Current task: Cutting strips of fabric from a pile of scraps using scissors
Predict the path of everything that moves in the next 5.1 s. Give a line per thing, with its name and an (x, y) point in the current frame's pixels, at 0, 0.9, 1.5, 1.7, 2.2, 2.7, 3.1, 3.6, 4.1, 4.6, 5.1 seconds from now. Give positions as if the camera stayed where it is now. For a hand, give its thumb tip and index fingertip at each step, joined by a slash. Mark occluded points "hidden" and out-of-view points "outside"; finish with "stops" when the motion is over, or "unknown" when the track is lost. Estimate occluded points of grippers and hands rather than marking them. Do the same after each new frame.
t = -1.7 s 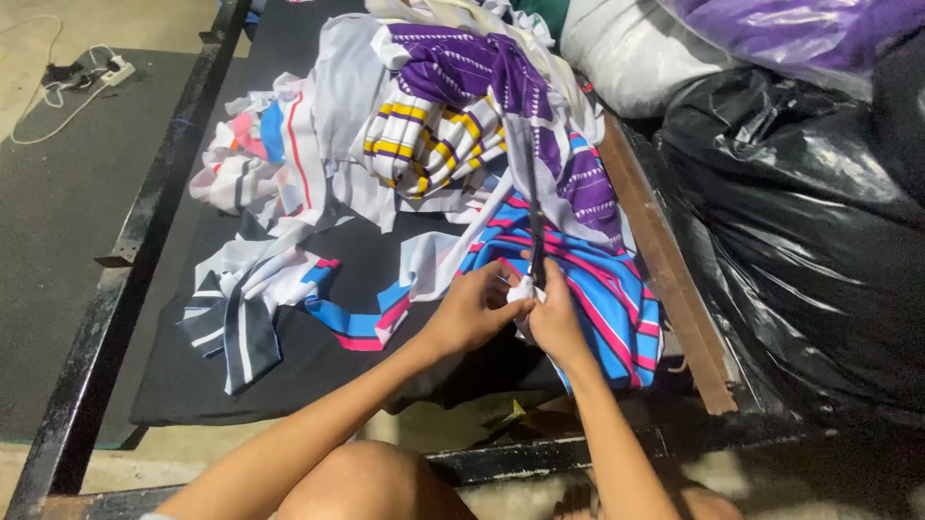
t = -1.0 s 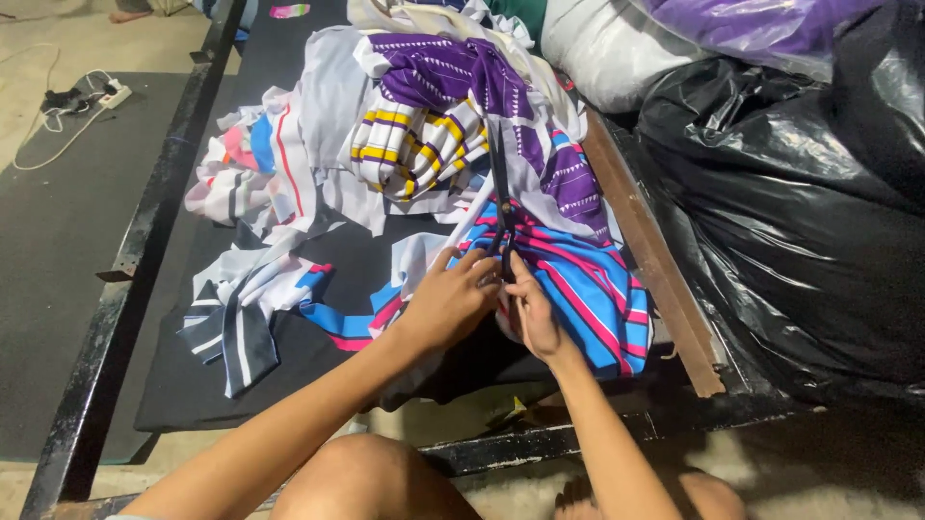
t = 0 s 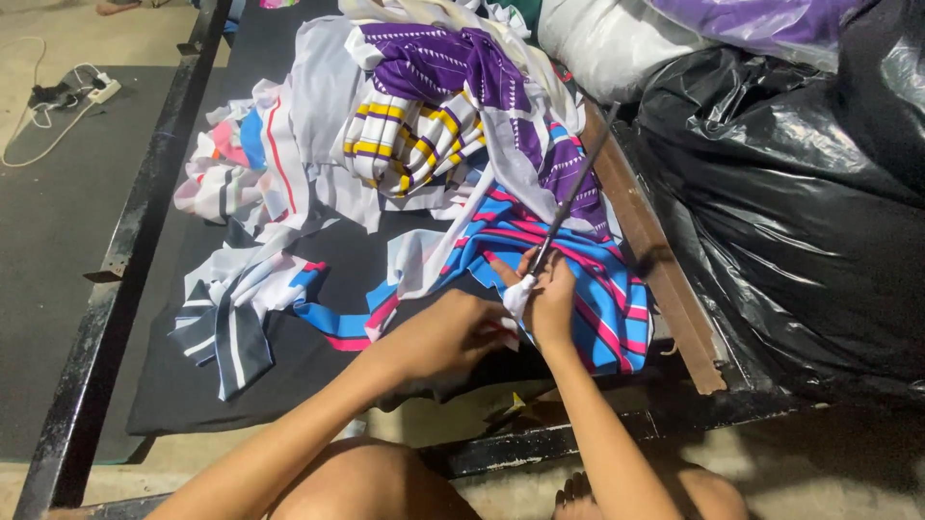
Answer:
large black-handled scissors: (561, 217) (578, 217) (557, 202) (559, 202) (556, 224) (494, 194) (536, 198) (533, 332) (511, 354) (506, 342) (504, 340)
blue and pink striped fabric panel: (578, 282) (518, 258) (523, 254) (532, 258) (544, 271) stops
blue fabric strip with pink edge: (347, 331) (357, 331) (379, 312) (394, 296) (363, 350) (397, 339) (394, 348) stops
left hand: (518, 344)/(520, 338) (406, 214)/(405, 202) (444, 159)/(442, 111) (460, 164)/(432, 119) (446, 329)/(442, 290) (443, 283)/(431, 235) (442, 300)/(423, 231) (436, 302)/(412, 236) (431, 294)/(413, 249) (431, 300)/(405, 236) (428, 300)/(404, 236)
right hand: (496, 263)/(527, 259) (524, 258)/(538, 268) (516, 238)/(520, 261) (534, 251)/(529, 256) (512, 294)/(518, 293) (478, 229)/(465, 253) (493, 264)/(494, 269) (538, 393)/(547, 404) (533, 393)/(558, 422) (529, 373)/(555, 396) (523, 381)/(557, 390)

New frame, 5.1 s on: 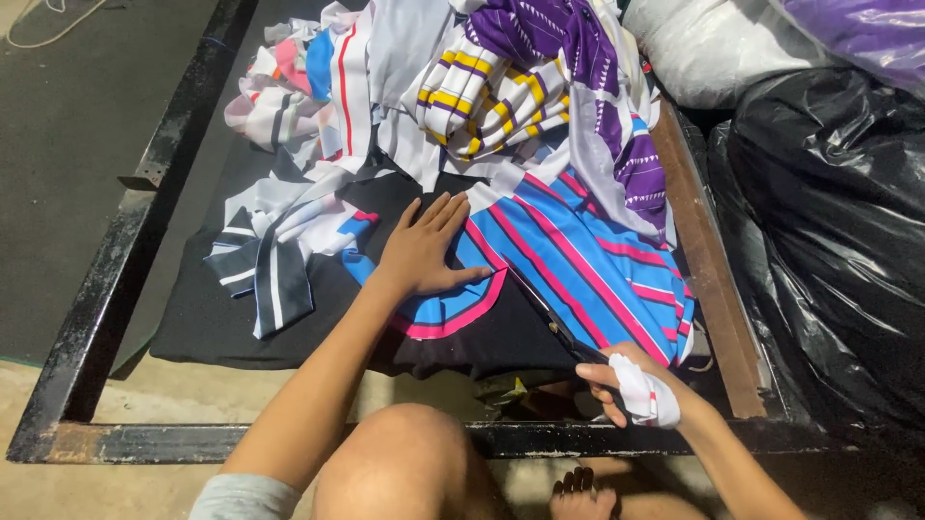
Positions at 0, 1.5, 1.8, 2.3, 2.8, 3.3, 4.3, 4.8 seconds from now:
large black-handled scissors: (559, 328) (555, 328) (557, 328) (550, 319) (555, 328) (538, 310) (530, 301) (531, 307)
right hand: (574, 373)/(608, 389) (574, 372)/(592, 391) (578, 370)/(601, 394) (566, 359)/(592, 380) (567, 373)/(611, 395) (549, 344)/(577, 372) (542, 334)/(569, 360) (538, 346)/(571, 372)

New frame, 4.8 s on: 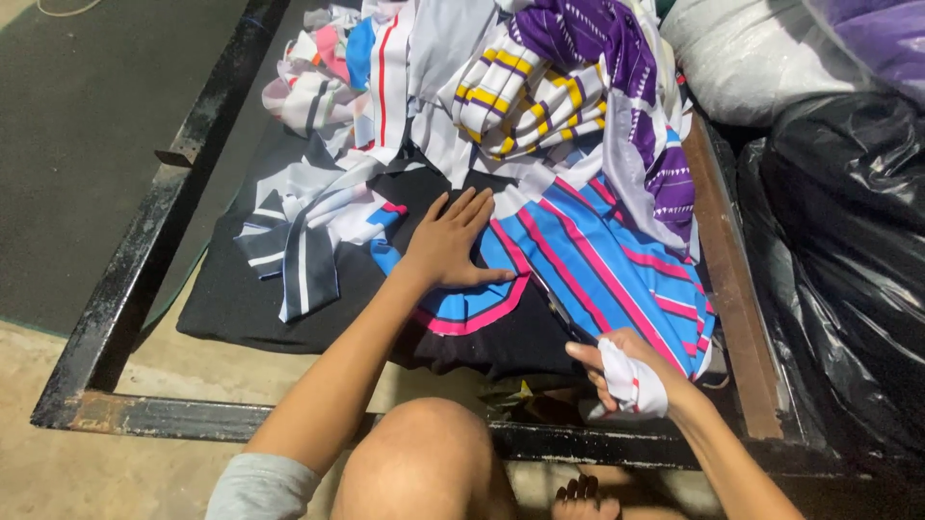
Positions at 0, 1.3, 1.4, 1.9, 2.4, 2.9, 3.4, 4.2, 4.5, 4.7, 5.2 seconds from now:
large black-handled scissors: (558, 311) (548, 300) (548, 300) (546, 298) (546, 298) (546, 300) (538, 290) (535, 281) stops
left hand: (516, 278)/(493, 202) (507, 256)/(487, 201) (507, 255)/(487, 201) (506, 256)/(488, 200) (509, 254)/(487, 200) (507, 255)/(488, 200) (507, 256)/(487, 200) (507, 258)/(478, 196) stops
right hand: (563, 351)/(595, 379) (551, 337)/(580, 368) (551, 337)/(580, 367) (545, 333)/(577, 365) (546, 335)/(575, 367) (548, 338)/(579, 367) (543, 326)/(567, 359) (539, 317)/(566, 350) (536, 316)/(564, 349) (534, 317)/(565, 350) (533, 309)/(564, 338)

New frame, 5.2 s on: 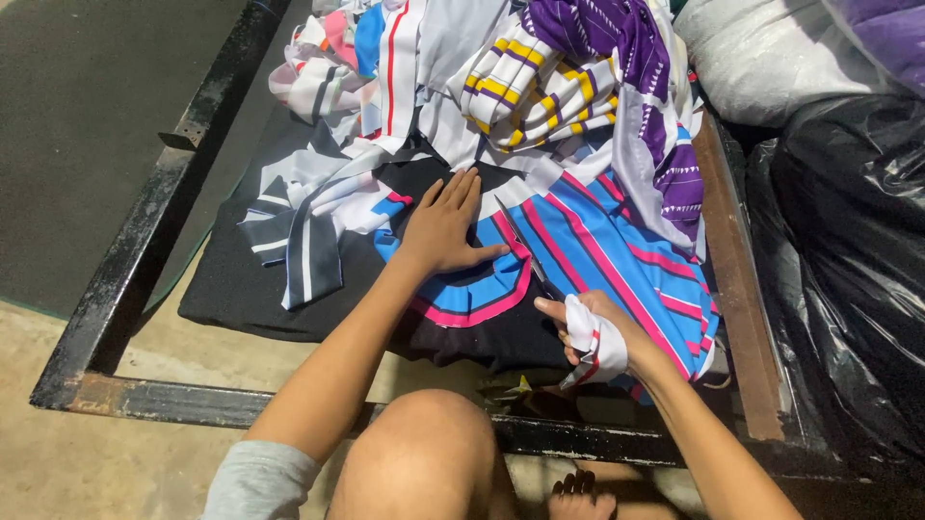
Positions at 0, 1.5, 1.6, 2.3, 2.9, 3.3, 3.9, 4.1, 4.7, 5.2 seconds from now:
large black-handled scissors: (536, 269) (533, 255) (534, 253) (531, 250) (526, 248) (527, 244) (524, 243) (526, 243) (627, 270) (633, 267)
blue fabric strip with pink edge: (467, 303) (467, 303) (467, 303) (467, 303) (467, 303) (467, 303) (467, 303) (467, 303) (457, 294) (386, 176)
left hand: (512, 252)/(478, 183) (497, 232)/(469, 178) (498, 232)/(469, 178) (497, 233)/(467, 176) (496, 232)/(464, 171) (497, 233)/(464, 170) (497, 233)/(463, 170) (493, 231)/(462, 170) (496, 289)/(493, 225) (380, 150)/(328, 81)
right hand: (536, 304)/(567, 334) (543, 297)/(575, 323) (545, 296)/(575, 322) (540, 289)/(571, 314) (536, 286)/(565, 312) (535, 278)/(561, 308) (530, 277)/(559, 301) (534, 272)/(562, 312) (615, 329)/(631, 358) (619, 327)/(630, 356)

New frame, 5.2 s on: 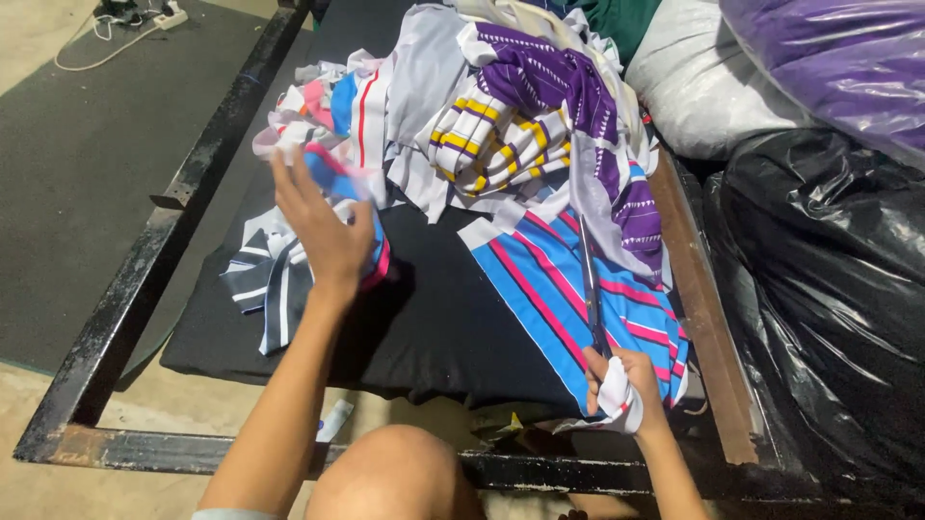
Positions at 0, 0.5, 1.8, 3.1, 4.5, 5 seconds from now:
large black-handled scissors: (593, 296) (633, 301) (600, 296) (555, 256) (562, 443) (549, 425)
blue and pink striped fabric panel: (575, 292) (574, 295) (528, 302) (514, 274) (532, 273) (526, 268)
blue fabric strip with pink edge: (358, 224) (349, 259) stops
left hand: (350, 202)/(300, 146) (524, 308)/(526, 274) (490, 311)/(475, 249) (491, 293)/(483, 256) (499, 353)/(504, 265) (492, 346)/(503, 262)
right hand: (584, 355)/(596, 382) (601, 352)/(607, 378) (587, 347)/(595, 375) (541, 307)/(552, 339) (582, 482)/outside (565, 468)/(580, 519)

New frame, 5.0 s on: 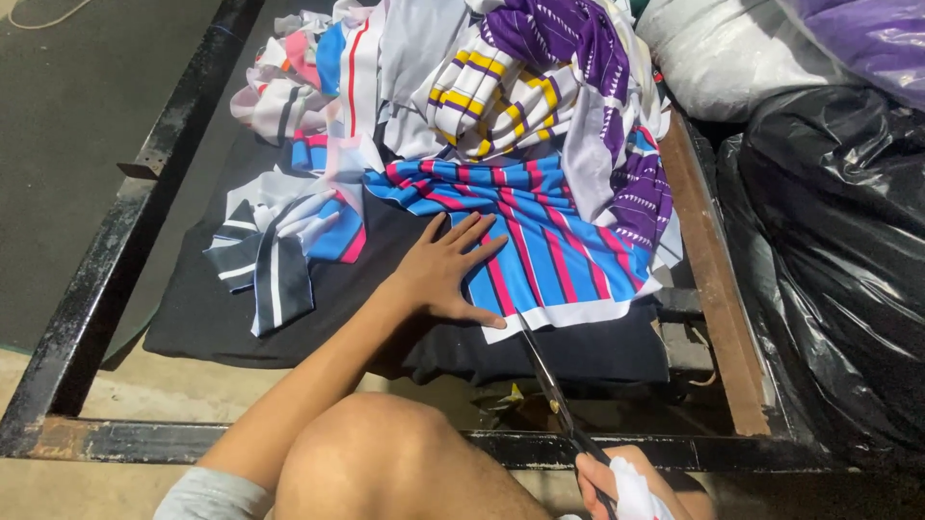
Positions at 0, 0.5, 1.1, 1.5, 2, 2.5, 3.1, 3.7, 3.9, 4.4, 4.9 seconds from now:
large black-handled scissors: (558, 404) (555, 399) (557, 405) (558, 406) (557, 405) (554, 404) (551, 401) (549, 397) (555, 398) (577, 403) (577, 406)
left hand: (498, 326)/(508, 235) (499, 328)/(510, 231) (501, 318)/(501, 224) (501, 337)/(510, 236) (502, 339)/(506, 233) (502, 340)/(505, 232) (502, 341)/(505, 232) (504, 337)/(505, 233) (512, 307)/(510, 233) (522, 340)/(543, 281) (521, 342)/(551, 291)
right hand: (575, 449)/(591, 499) (572, 450)/(583, 497) (577, 459)/(586, 504) (579, 463)/(587, 507) (565, 465)/(581, 514) (561, 463)/(581, 515) (551, 457)/(577, 513) (548, 449)/(571, 501) (562, 453)/(581, 504) (587, 460)/(618, 496) (591, 459)/(613, 506)

